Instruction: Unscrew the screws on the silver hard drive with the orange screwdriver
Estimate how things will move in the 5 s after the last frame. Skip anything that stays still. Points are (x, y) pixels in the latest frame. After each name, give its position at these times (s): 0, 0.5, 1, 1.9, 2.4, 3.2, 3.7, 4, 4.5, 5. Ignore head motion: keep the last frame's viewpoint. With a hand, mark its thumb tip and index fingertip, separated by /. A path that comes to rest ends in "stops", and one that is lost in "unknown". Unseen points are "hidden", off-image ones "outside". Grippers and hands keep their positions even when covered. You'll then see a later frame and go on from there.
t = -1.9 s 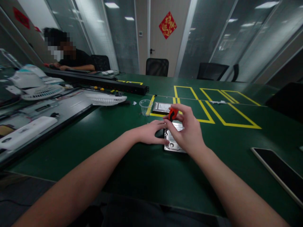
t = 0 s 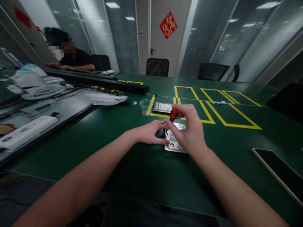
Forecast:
right hand: (168, 119)/(168, 107) (172, 118)/(167, 105) (172, 118)/(169, 104) (171, 119)/(170, 105) (170, 120)/(172, 104) (173, 121)/(169, 104) (168, 119)/(167, 105) (172, 118)/(170, 106) (173, 119)/(172, 103) (175, 119)/(169, 106)

